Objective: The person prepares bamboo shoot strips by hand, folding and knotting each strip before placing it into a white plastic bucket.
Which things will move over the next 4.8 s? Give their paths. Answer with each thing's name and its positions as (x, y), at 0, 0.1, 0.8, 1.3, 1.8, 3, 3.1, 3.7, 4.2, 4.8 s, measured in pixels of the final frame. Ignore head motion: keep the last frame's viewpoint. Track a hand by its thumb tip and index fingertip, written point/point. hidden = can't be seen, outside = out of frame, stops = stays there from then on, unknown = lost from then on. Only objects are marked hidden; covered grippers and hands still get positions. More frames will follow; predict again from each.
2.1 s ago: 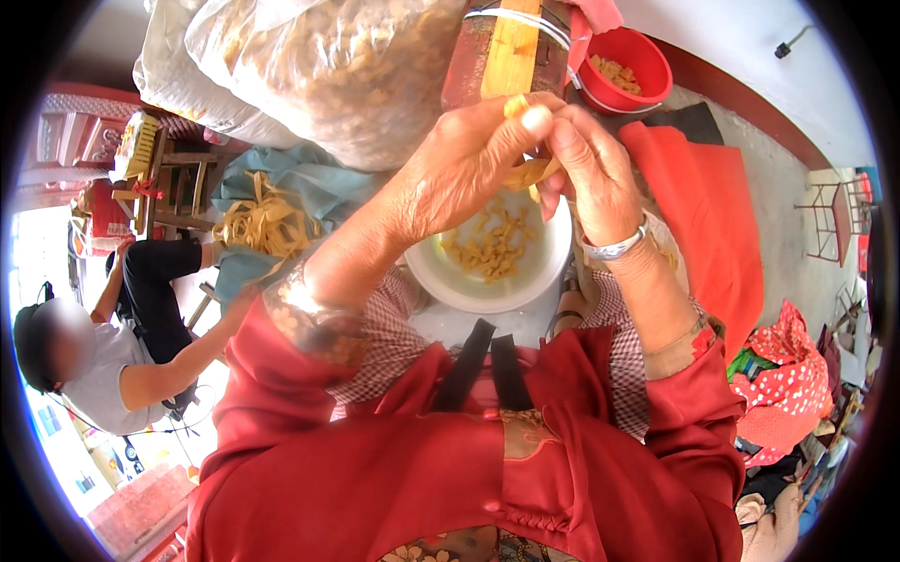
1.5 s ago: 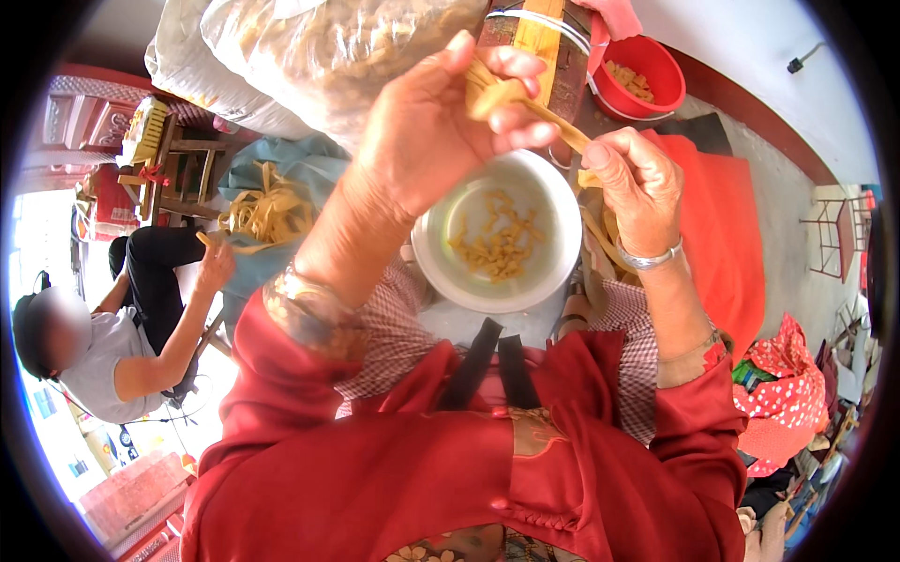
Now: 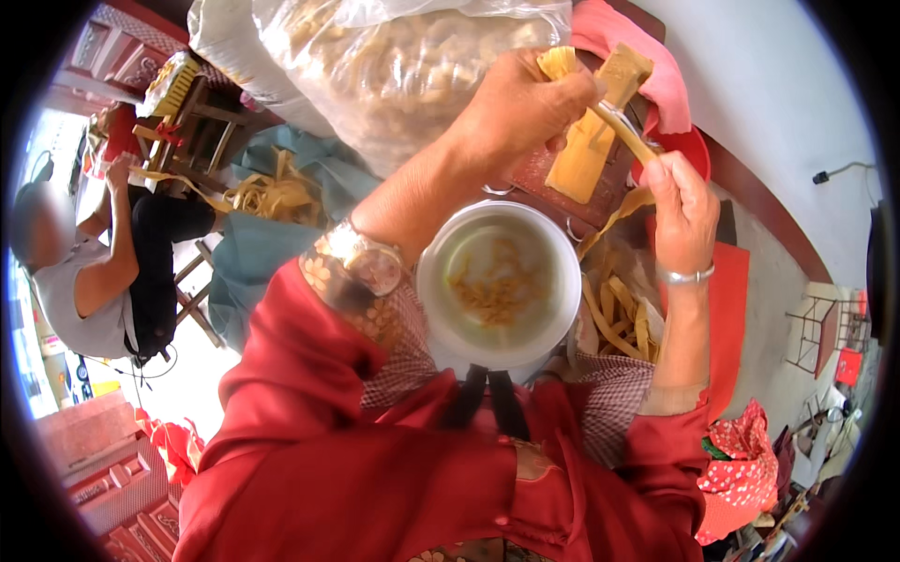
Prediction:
long yellow bamboo shoot strip: (622, 129) (644, 126) (604, 243) (512, 331) (618, 212) (619, 233) (611, 292) (602, 244) (582, 213) (630, 163)
left hand: (598, 92)/(599, 107) (619, 87)/(612, 100) (555, 282)/(534, 277) (588, 284)/(577, 294) (591, 267)/(592, 249) (638, 260)/(635, 268) (626, 248)/(628, 280) (603, 209)/(594, 230) (576, 166)/(570, 175) (597, 108)/(583, 110)
right hand: (657, 167)/(654, 187) (669, 148)/(669, 166) (612, 256)/(592, 255) (496, 361)/(505, 366) (632, 232)/(614, 218) (655, 241)/(646, 211) (663, 249)/(652, 209) (634, 256)/(625, 259) (611, 251)/(614, 278) (646, 178)/(649, 198)

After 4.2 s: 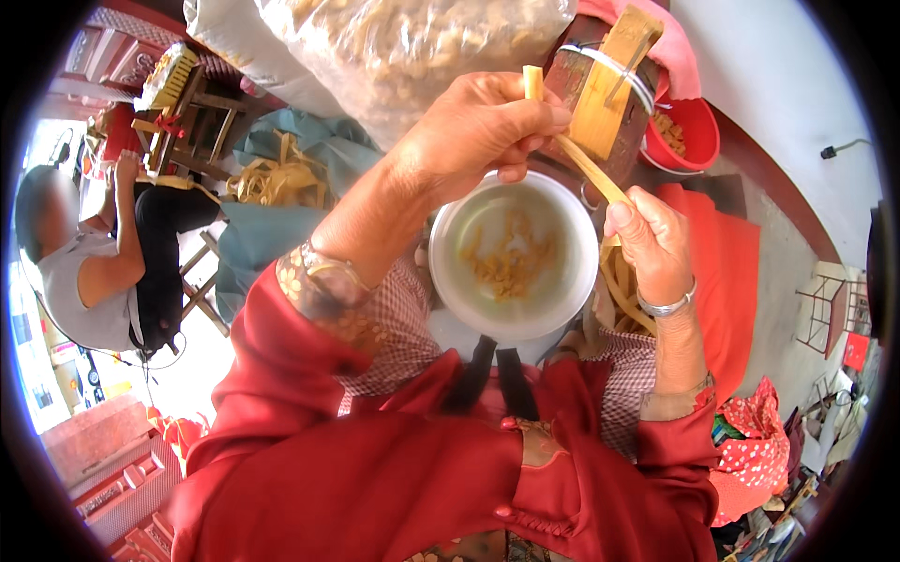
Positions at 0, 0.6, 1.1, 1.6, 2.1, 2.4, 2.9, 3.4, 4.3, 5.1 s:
long yellow bamboo shoot strip: (584, 162) (630, 118) (584, 268) (590, 219) (589, 233) (603, 222) (620, 217) (630, 204) (613, 164) (601, 174)
left hand: (571, 111)/(567, 122) (592, 64)/(578, 68) (587, 252)/(584, 255) (594, 212)/(595, 208) (610, 215)/(607, 196) (617, 201)/(634, 189) (604, 235)/(629, 171) (644, 192)/(628, 211) (594, 119)/(627, 163) (592, 177)/(582, 189)
right hand: (617, 201)/(622, 232) (648, 133)/(653, 155) (465, 335)/(486, 320) (633, 189)/(597, 200) (619, 216)/(596, 210) (640, 204)/(608, 218) (649, 192)/(624, 185) (664, 188)/(645, 166) (671, 222)/(663, 239) (612, 206)/(600, 196)

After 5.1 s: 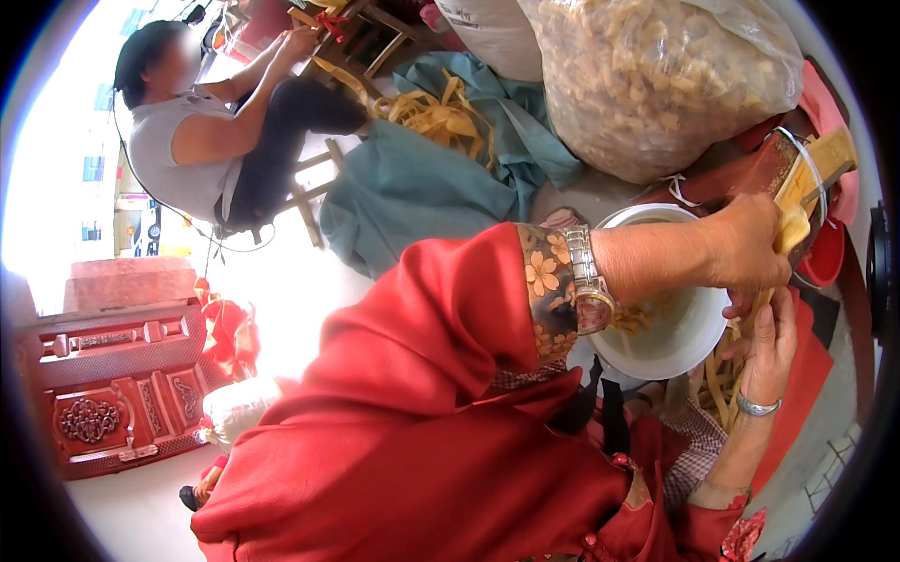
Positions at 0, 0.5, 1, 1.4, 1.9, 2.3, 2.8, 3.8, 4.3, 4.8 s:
long yellow bamboo shoot strip: (778, 267) (796, 238) (809, 219) (823, 295) (853, 293) (855, 321) (848, 299) (831, 371) (804, 366) (801, 372)
teal cloth: (429, 169) (429, 169) (429, 169) (429, 169) (429, 169) (462, 148) (439, 179) (448, 168) (436, 179) (436, 176)
yellow bamboo shoot knot: hidden (800, 144) (806, 137) (684, 304) hidden hidden hidden hidden hidden hidden
left hand: (779, 270)/(763, 274) (807, 188)/(804, 199) (800, 150)/(788, 141) (699, 269)/(692, 250) (556, 164)/(552, 154) (566, 152)/(559, 149) (384, 175)/(379, 176) (476, 115)/(476, 117) (406, 151)/(391, 146) (441, 148)/(433, 140)
right hand: (771, 298)/(761, 282) (807, 281)/(788, 310) (820, 239)/(812, 257) (840, 283)/(826, 288) (854, 310)/(841, 314) (854, 329)/(846, 319) (848, 310)/(837, 309) (847, 368)/(841, 366) (845, 364)/(837, 374) (846, 367)/(837, 372)

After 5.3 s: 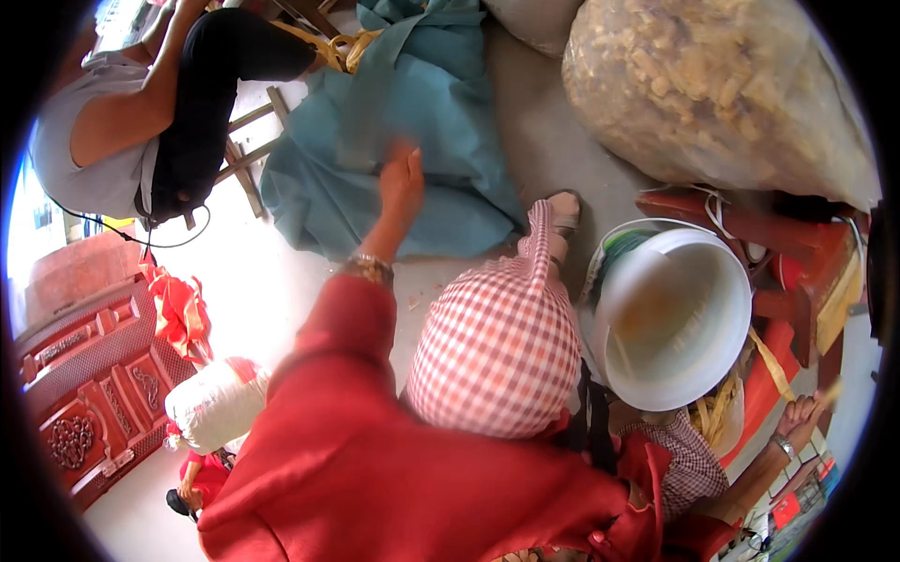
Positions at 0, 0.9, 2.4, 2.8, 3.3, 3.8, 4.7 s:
long yellow bamboo shoot strip: (787, 386) (690, 467) (825, 417) (830, 389) (844, 364) (831, 353) (837, 328)
yellow bamboo shoot knot: hidden hidden hidden hidden (861, 343) (849, 309) (838, 253)
left hand: (413, 152)/(409, 144) (738, 425)/(723, 445) (832, 426)/(847, 407) unknown
right hand: (824, 404)/(817, 391) (686, 515)/(675, 498) (840, 421)/(822, 401) (848, 401)/(843, 359) (830, 388)/(819, 386) (819, 368)/(812, 353) (834, 352)/(825, 347)

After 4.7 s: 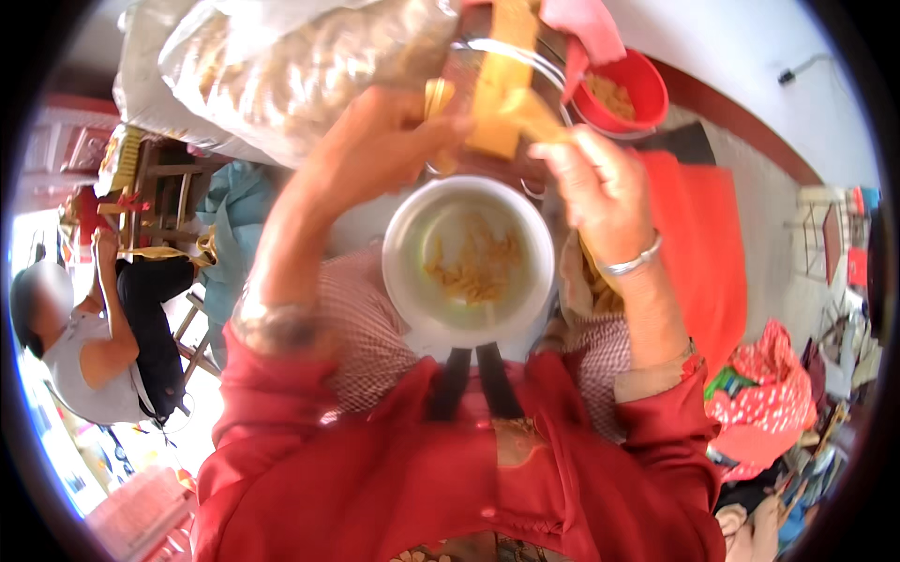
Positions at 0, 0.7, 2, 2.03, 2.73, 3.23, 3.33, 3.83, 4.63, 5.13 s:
long yellow bamboo shoot strip: (541, 124) (552, 302) (494, 262) (495, 264) (509, 251) (506, 207) (496, 193) (475, 180) (522, 95) (528, 89)
yellow bamboo shoot knot: hidden hidden hidden hidden hidden (422, 190) (424, 174) (407, 143) (474, 44) (449, 35)
left hand: (448, 117)/(435, 132) (491, 285)/(495, 276) (487, 229)/(509, 191) (490, 225)/(520, 190) (538, 208)/(542, 181) (392, 122)/(474, 148) (390, 105)/(478, 127) (466, 146)/(476, 153) (484, 62)/(476, 64) (470, 53)/(454, 64)
right hand: (563, 142)/(563, 150) (449, 342)/(457, 327) (527, 250)/(512, 241) (531, 249)/(511, 247) (544, 210)/(517, 214) (564, 201)/(556, 225) (539, 212)/(540, 218) (500, 203)/(492, 208) (558, 114)/(574, 138) (557, 104)/(573, 128)

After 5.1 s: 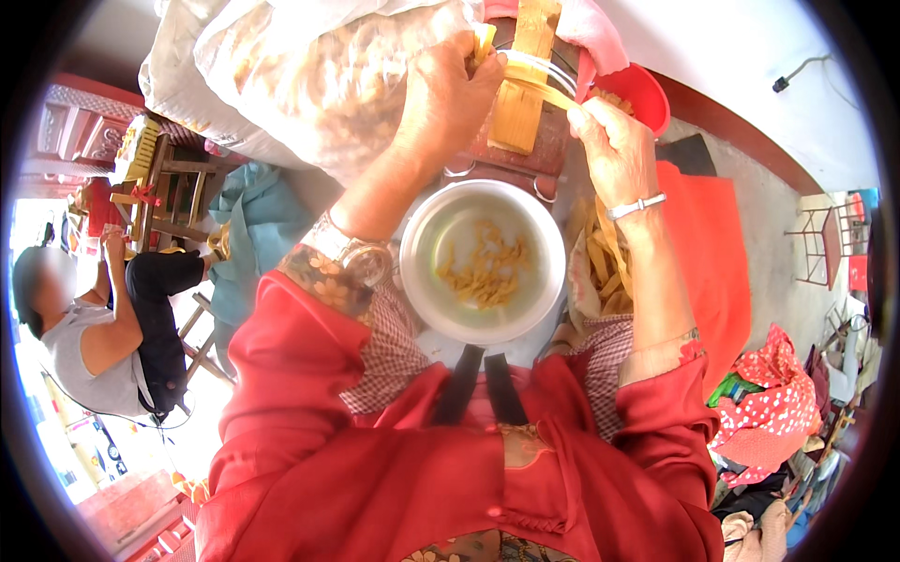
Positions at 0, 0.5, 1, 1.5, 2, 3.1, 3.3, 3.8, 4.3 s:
long yellow bamboo shoot strip: (548, 96) (588, 90) (555, 311) (530, 330) (476, 342) (490, 406) (482, 403) (489, 398) (480, 347)
yellow bamboo shoot knot: (481, 45) (461, 67) hidden hidden hidden hidden hidden hidden hidden
left hand: (499, 62)/(484, 71) (472, 75)/(457, 94) (530, 288)/(541, 300) (477, 305)/(491, 298) (473, 357)/(476, 350) (504, 419)/(518, 362) (499, 408)/(506, 354) (429, 367)/(477, 384) (454, 341)/(468, 336)
right hand: (574, 108)/(587, 132) (597, 110)/(584, 123) (426, 341)/(439, 331) (452, 396)/(449, 388) (485, 329)/(473, 340) (523, 381)/(494, 385) (519, 383)/(494, 379) (548, 377)/(532, 371) (522, 370)/(521, 359)

